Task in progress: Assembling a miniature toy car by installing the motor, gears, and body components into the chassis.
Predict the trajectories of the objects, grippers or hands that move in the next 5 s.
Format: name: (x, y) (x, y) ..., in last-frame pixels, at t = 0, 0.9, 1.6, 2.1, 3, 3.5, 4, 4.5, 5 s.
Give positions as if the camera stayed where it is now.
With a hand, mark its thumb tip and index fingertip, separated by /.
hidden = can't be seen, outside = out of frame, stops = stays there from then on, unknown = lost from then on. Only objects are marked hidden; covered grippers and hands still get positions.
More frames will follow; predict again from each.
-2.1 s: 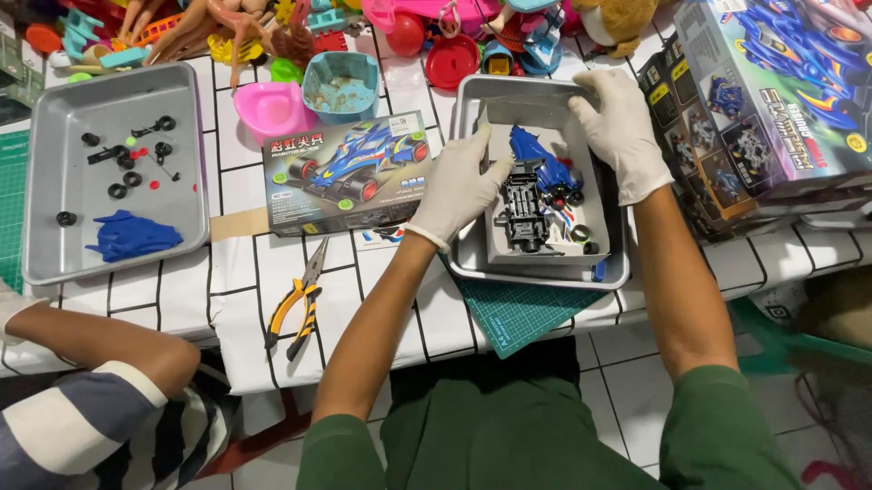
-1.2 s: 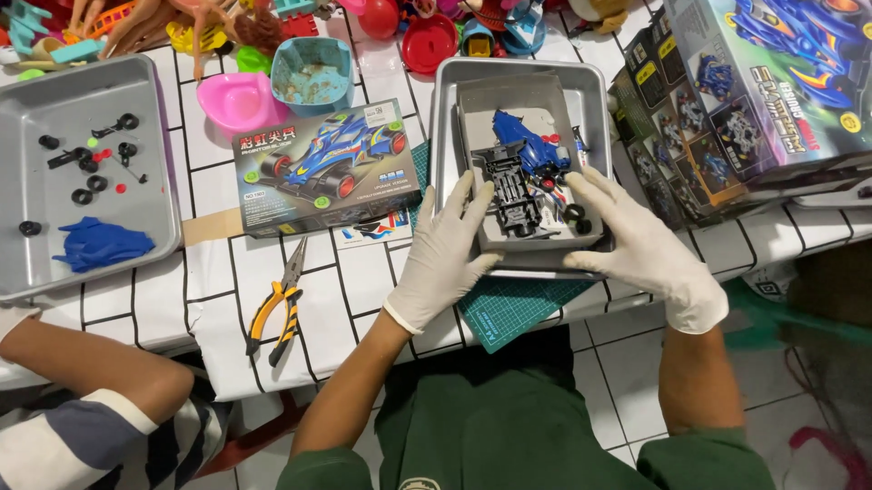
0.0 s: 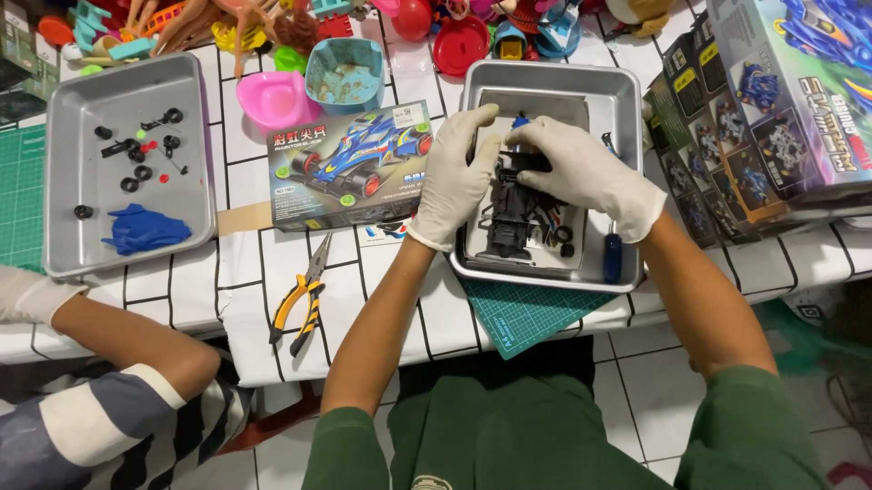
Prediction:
black toy car chassis: (514, 201) (510, 144) (495, 138) (476, 128) (458, 124) (431, 119) stops
blue toy car body shell: (523, 136) (523, 136) (528, 151) (549, 121) (522, 164) (507, 183) (515, 156) (525, 208) (504, 213)
left hand: (497, 139)/(497, 105) (504, 152)/(490, 161) (493, 147)/(489, 147) (473, 135)/(475, 127) (461, 132)/(458, 119) (433, 125)/(424, 100) (442, 121)/(438, 105) (430, 121)/(418, 93) (440, 115)/(433, 97)
right hand: (521, 175)/(511, 140) (559, 106)/(548, 84) (526, 180)/(538, 136) (548, 142)/(551, 101) (543, 166)/(525, 139) (531, 187)/(524, 171) (535, 154)/(518, 135) (535, 185)/(503, 171) (532, 189)/(542, 181)

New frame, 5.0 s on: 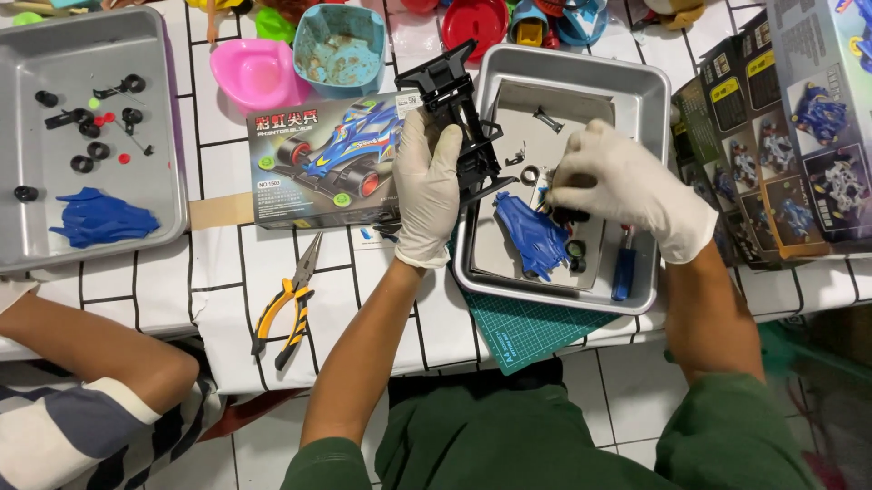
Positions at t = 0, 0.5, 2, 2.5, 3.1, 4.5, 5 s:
black toy car chassis: (456, 125) (458, 126) (487, 134) (489, 137) (492, 138) (502, 142) (507, 151)
small metal contact piece: hidden hidden hidden hidden (542, 147) (516, 122) (507, 150)
left hand: (461, 119)/(453, 97) (460, 120)/(457, 104) (487, 141)/(479, 118) (489, 144)/(484, 126) (489, 146)/(485, 126) (504, 148)/(491, 109) (514, 150)/(501, 119)
right hand: (551, 201)/(562, 192) (535, 215)/(560, 205) (541, 168)/(539, 154) (543, 162)/(533, 145) (548, 161)/(536, 146) (517, 140)/(509, 121) (518, 157)/(506, 146)

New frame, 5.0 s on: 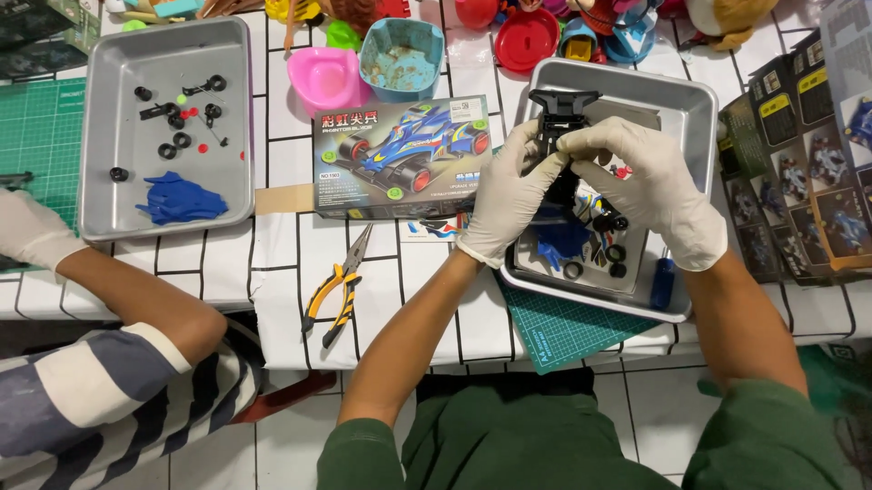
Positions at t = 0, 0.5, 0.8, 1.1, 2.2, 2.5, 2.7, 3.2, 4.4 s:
black toy car chassis: (557, 152) (542, 138) (522, 119) (594, 160) (569, 176) (570, 174) (569, 171) (571, 166) (572, 153)
small metal contact piece: (560, 150) (589, 127) (597, 110) (594, 119) (586, 148) (575, 158) (574, 146) (582, 142) hidden
left hand: (565, 151)/(553, 122) (539, 140)/(523, 118) (532, 137)/(523, 139) (548, 166)/(559, 137) (574, 158)/(569, 124) (574, 159)/(574, 157) (570, 158)/(569, 157) (561, 173)/(565, 152) (572, 170)/(548, 111)
right hand: (569, 157)/(560, 145) (598, 129)/(602, 125) (603, 122)/(610, 104) (626, 114)/(643, 76) (591, 148)/(600, 150) (581, 155)/(585, 161) (578, 150)/(582, 143) (594, 138)/(592, 134) (585, 146)/(587, 126)

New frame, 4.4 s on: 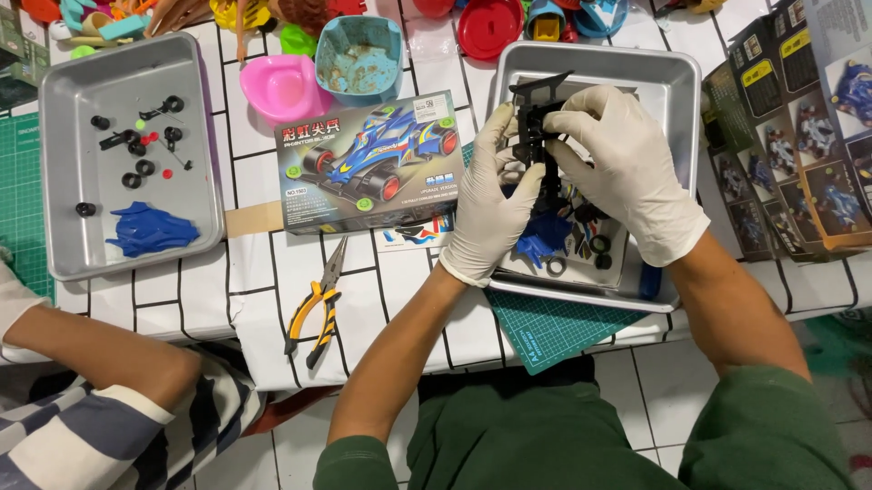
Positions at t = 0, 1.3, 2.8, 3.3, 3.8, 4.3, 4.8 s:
black toy car chassis: (540, 147) (540, 146) (542, 146) (546, 147) (543, 143) (540, 150) (507, 137)
left hand: (541, 166)/(508, 105) (540, 167)/(514, 102) (543, 168)/(520, 105) (546, 173)/(527, 111) (536, 172)/(516, 106) (532, 164)/(507, 106) (505, 148)/(467, 97)
right hand: (554, 137)/(552, 117) (558, 134)/(548, 122) (560, 127)/(551, 125) (551, 143)/(556, 124) (552, 135)/(556, 116) (552, 139)/(556, 112) (576, 152)/(567, 152)

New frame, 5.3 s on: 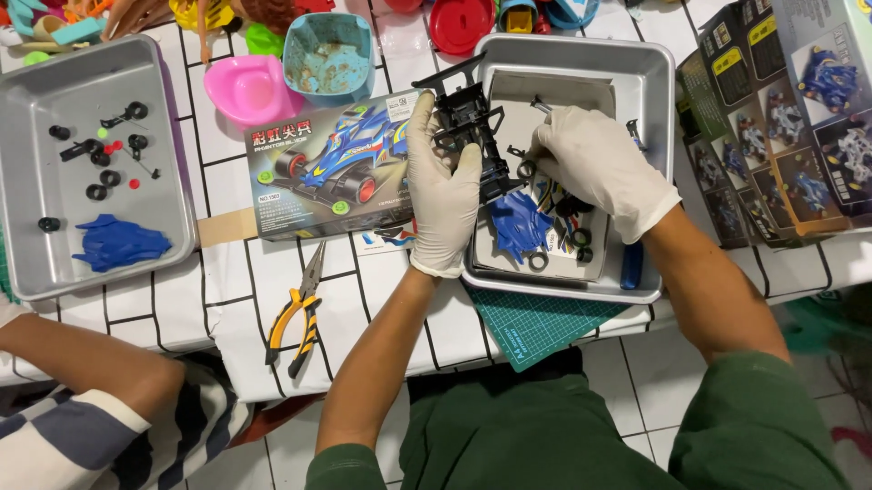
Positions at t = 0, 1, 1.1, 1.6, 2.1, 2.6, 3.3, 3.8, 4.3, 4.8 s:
black toy car chassis: (471, 133) (481, 143) (482, 149) (500, 162) (514, 166) stops
small metal contact piece: (531, 155) (528, 128) (533, 115) (517, 139) (524, 130) hidden hidden hidden hidden hidden
left hand: (471, 145)/(428, 97) (473, 147)/(443, 101) (484, 151)/(453, 112) (502, 155)/(503, 158) (502, 167)/(506, 137) (507, 165)/(492, 127) (508, 166)/(485, 115) (512, 171)/(492, 113) (511, 168)/(494, 115) (506, 164)/(491, 117)
right hand: (542, 160)/(547, 157) (546, 126)/(539, 122) (554, 111)/(547, 107) (526, 141)/(517, 133) (534, 121)/(534, 116) (524, 134)/(527, 128) (521, 134)/(522, 127) (519, 153)/(517, 144) (522, 141)/(519, 132) (533, 142)/(513, 135)

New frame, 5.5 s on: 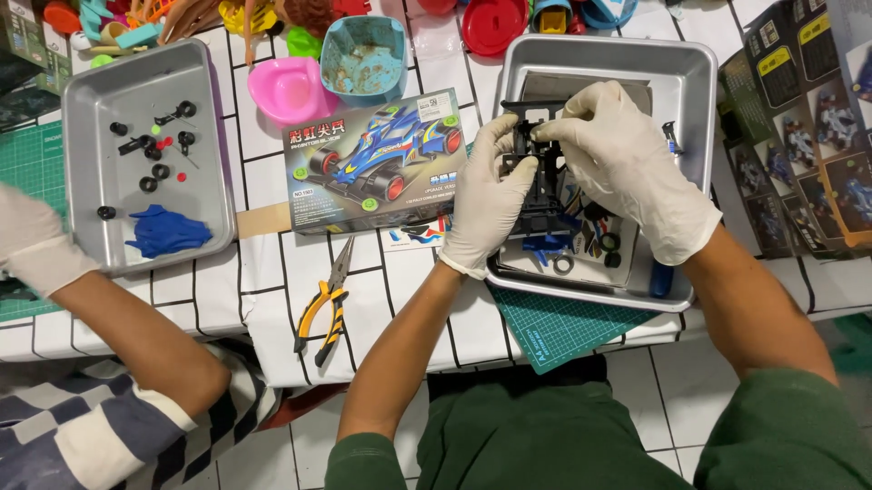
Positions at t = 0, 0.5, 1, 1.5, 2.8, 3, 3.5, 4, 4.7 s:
black toy car chassis: (535, 169) (520, 154) (513, 147) (512, 147) (489, 141) (500, 144) (549, 188) (549, 194) (542, 199)
left hand: (530, 161)/(516, 116) (514, 151)/(491, 109) (508, 147)/(481, 105) (506, 147)/(480, 103) (487, 141)/(454, 95) (497, 146)/(468, 99) (537, 182)/(532, 126) (556, 189)/(549, 158) (549, 162)/(540, 167)
right hand: (538, 127)/(566, 126) (588, 136)/(578, 114) (594, 138)/(587, 125) (585, 123)/(585, 97) (608, 211)/(599, 206) (623, 125)/(621, 122) (665, 116)/(651, 118) (614, 83)/(604, 86) (551, 157)/(545, 153)

